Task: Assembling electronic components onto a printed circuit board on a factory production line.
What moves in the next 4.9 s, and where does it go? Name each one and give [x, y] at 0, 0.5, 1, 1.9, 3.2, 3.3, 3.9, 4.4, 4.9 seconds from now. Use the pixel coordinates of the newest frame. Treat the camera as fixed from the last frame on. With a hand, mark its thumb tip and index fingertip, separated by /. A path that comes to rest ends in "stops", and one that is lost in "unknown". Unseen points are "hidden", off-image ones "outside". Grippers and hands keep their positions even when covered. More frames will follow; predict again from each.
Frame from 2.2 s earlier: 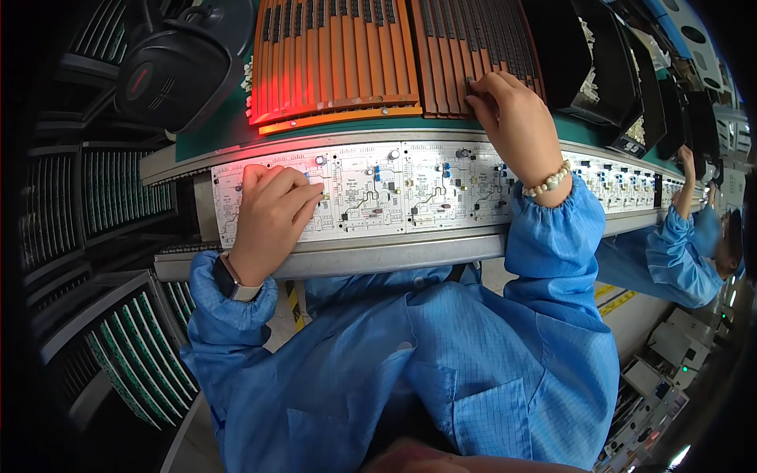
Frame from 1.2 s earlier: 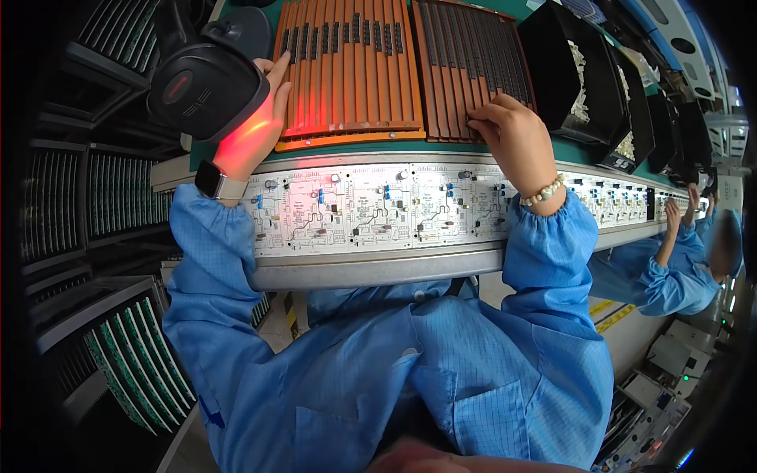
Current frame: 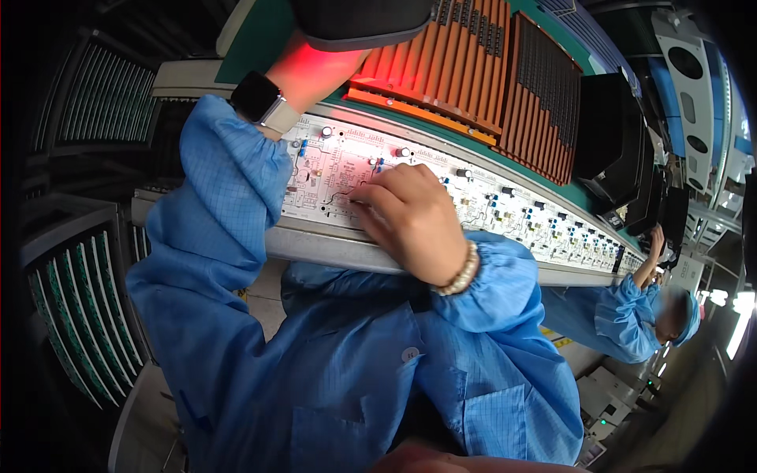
small black IC chip: [354, 201] [329, 209] [333, 208] [339, 205] stops
left hand: [334, 39]/[357, 17] [349, 50]/[358, 35] [351, 52]/[355, 40] [379, 31]/[378, 19] [352, 61]/[352, 51] [348, 58]/[350, 49] [302, 159]/[315, 147] [300, 188]/[311, 174] [294, 184]/[305, 170]
right hand: [364, 207]/[365, 195] [341, 209]/[343, 203] [344, 209]/[354, 207] [453, 149]/[451, 112] [469, 135]/[469, 118] [467, 137]/[467, 119] [526, 125]/[531, 108] [527, 145]/[529, 134] [527, 145]/[530, 134]

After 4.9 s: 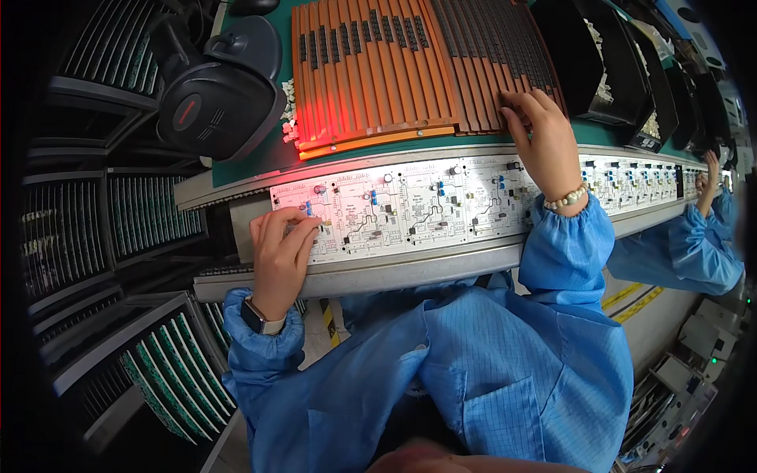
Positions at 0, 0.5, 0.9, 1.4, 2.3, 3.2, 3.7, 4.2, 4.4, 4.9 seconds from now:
small black IC chip: hidden hidden hidden hidden hidden [503, 106] [516, 96] [303, 244] [304, 245] hidden
left hand: [311, 234]/[314, 221] [308, 236]/[308, 221] [311, 237]/[314, 223] [313, 230]/[314, 217] [322, 225]/[322, 216] [260, 154]/[256, 143] [286, 135]/[274, 119] [276, 124]/[272, 107] stops
right hand: [510, 109]/[508, 97] [507, 112]/[506, 95] [508, 112]/[506, 94] [507, 111]/[504, 92] [505, 113]/[504, 94] [507, 109]/[505, 99] [519, 100]/[518, 91] [315, 246]/[309, 239] [313, 246]/[311, 241] [314, 246]/[314, 244]

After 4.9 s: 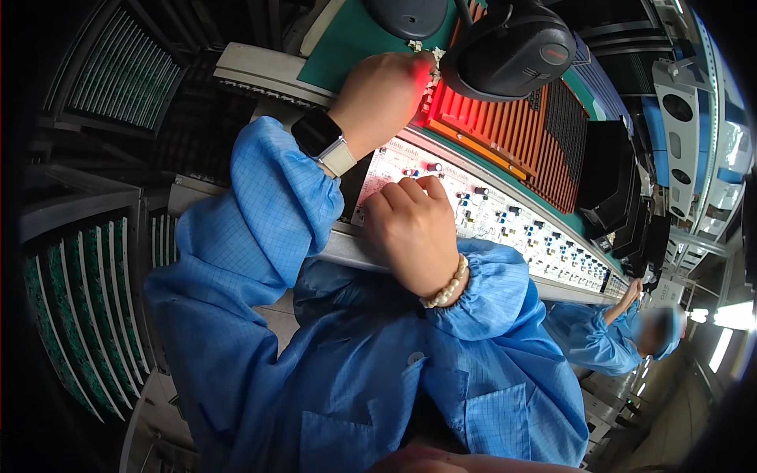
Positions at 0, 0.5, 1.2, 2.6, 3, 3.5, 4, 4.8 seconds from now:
small black IC chip: hidden hidden hidden [371, 208] [375, 205] [375, 211] [458, 179] [459, 186]
left hand: [413, 79]/[422, 66] [414, 79]/[425, 66] [416, 75]/[425, 61] [407, 67]/[414, 53] [403, 69]/[414, 51] [412, 83]/[424, 65] [441, 184]/[448, 175] [441, 194]/[444, 179]
right hand: [373, 212]/[381, 211] [386, 211]/[373, 205] [373, 191]/[367, 190] [464, 239]/[464, 226] [385, 218]/[383, 201] [383, 214]/[388, 208] [452, 185]/[469, 171] [447, 195]/[470, 178]

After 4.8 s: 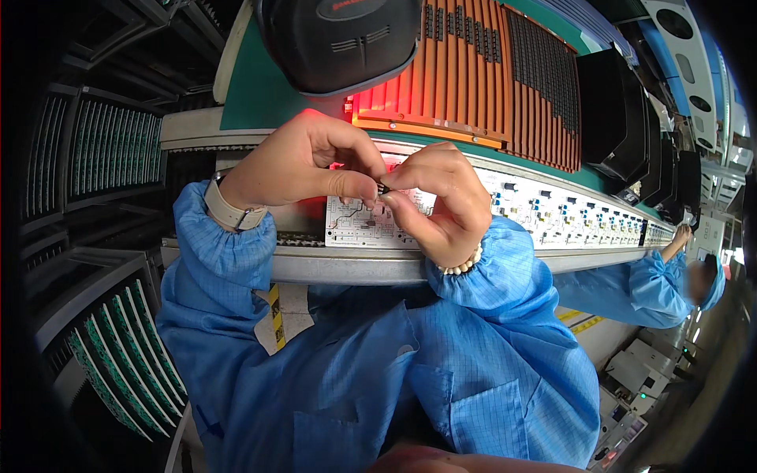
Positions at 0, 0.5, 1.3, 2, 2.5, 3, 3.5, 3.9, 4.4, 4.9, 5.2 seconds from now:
small black IC chip: [383, 189] [381, 191] [384, 190] [382, 184] [394, 168] [353, 226] [346, 226] [349, 226] stops
left hand: [366, 203]/[373, 183] [370, 201]/[373, 185] [369, 202]/[373, 187] [365, 190]/[381, 177] [324, 87]/[314, 74] [343, 92]/[337, 72] [329, 93]/[323, 71] [323, 95]/[316, 72] [330, 92]/[325, 71] [317, 86]/[309, 75] [261, 101]/[264, 92]
right hand: [380, 199]/[392, 177] [387, 199]/[391, 179] [387, 199]/[395, 179] [386, 193]/[395, 171] [402, 177]/[406, 161] [370, 231]/[366, 218] [359, 232]/[356, 221] [362, 233]/[359, 223] [378, 250]/[361, 225] [626, 181]/[637, 166] [608, 152]/[615, 139]

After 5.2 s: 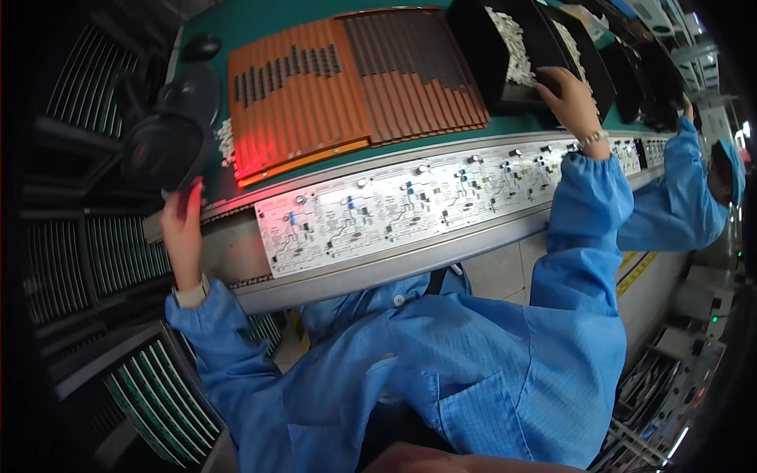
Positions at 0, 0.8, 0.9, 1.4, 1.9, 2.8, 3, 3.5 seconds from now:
white plastic connector: hidden [508, 77] [506, 79] [508, 97] [517, 128] [476, 187] [469, 195] [444, 228]
left hand: [197, 188]/[199, 180] [368, 213]/[367, 206] [366, 211]/[368, 203] [357, 212]/[353, 194] [220, 168]/[215, 167] [198, 177]/[197, 170] stops
right hand: [538, 84]/[540, 67] [509, 79]/[510, 77] [513, 81]/[510, 77] [515, 108]/[510, 93] [527, 122]/[502, 107] [468, 187]/[444, 209] [458, 197]/[435, 211] [442, 236]/[429, 219]

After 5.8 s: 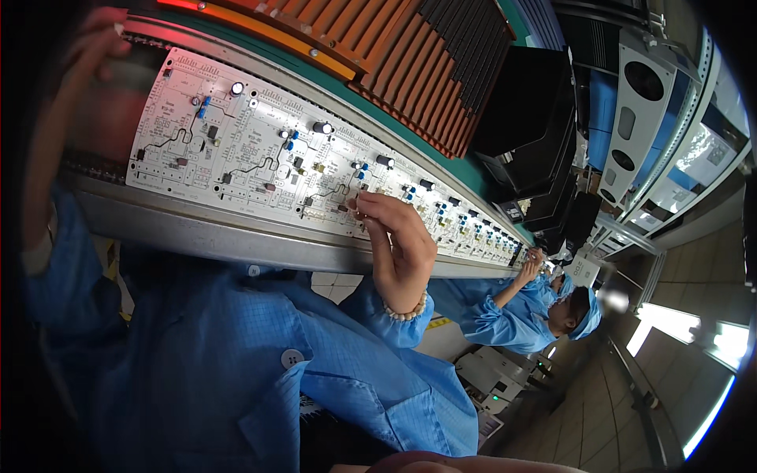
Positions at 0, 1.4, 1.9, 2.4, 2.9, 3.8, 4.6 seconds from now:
white plastic connector: [358, 216] [351, 224] [305, 206] [260, 196] [261, 197] hidden hidden
right hand: [377, 221]/[371, 208] [347, 233]/[357, 214] [306, 217]/[311, 202] [270, 206]/[271, 189] [490, 165]/[526, 163] [473, 147]/[496, 147] [462, 135]/[499, 133]

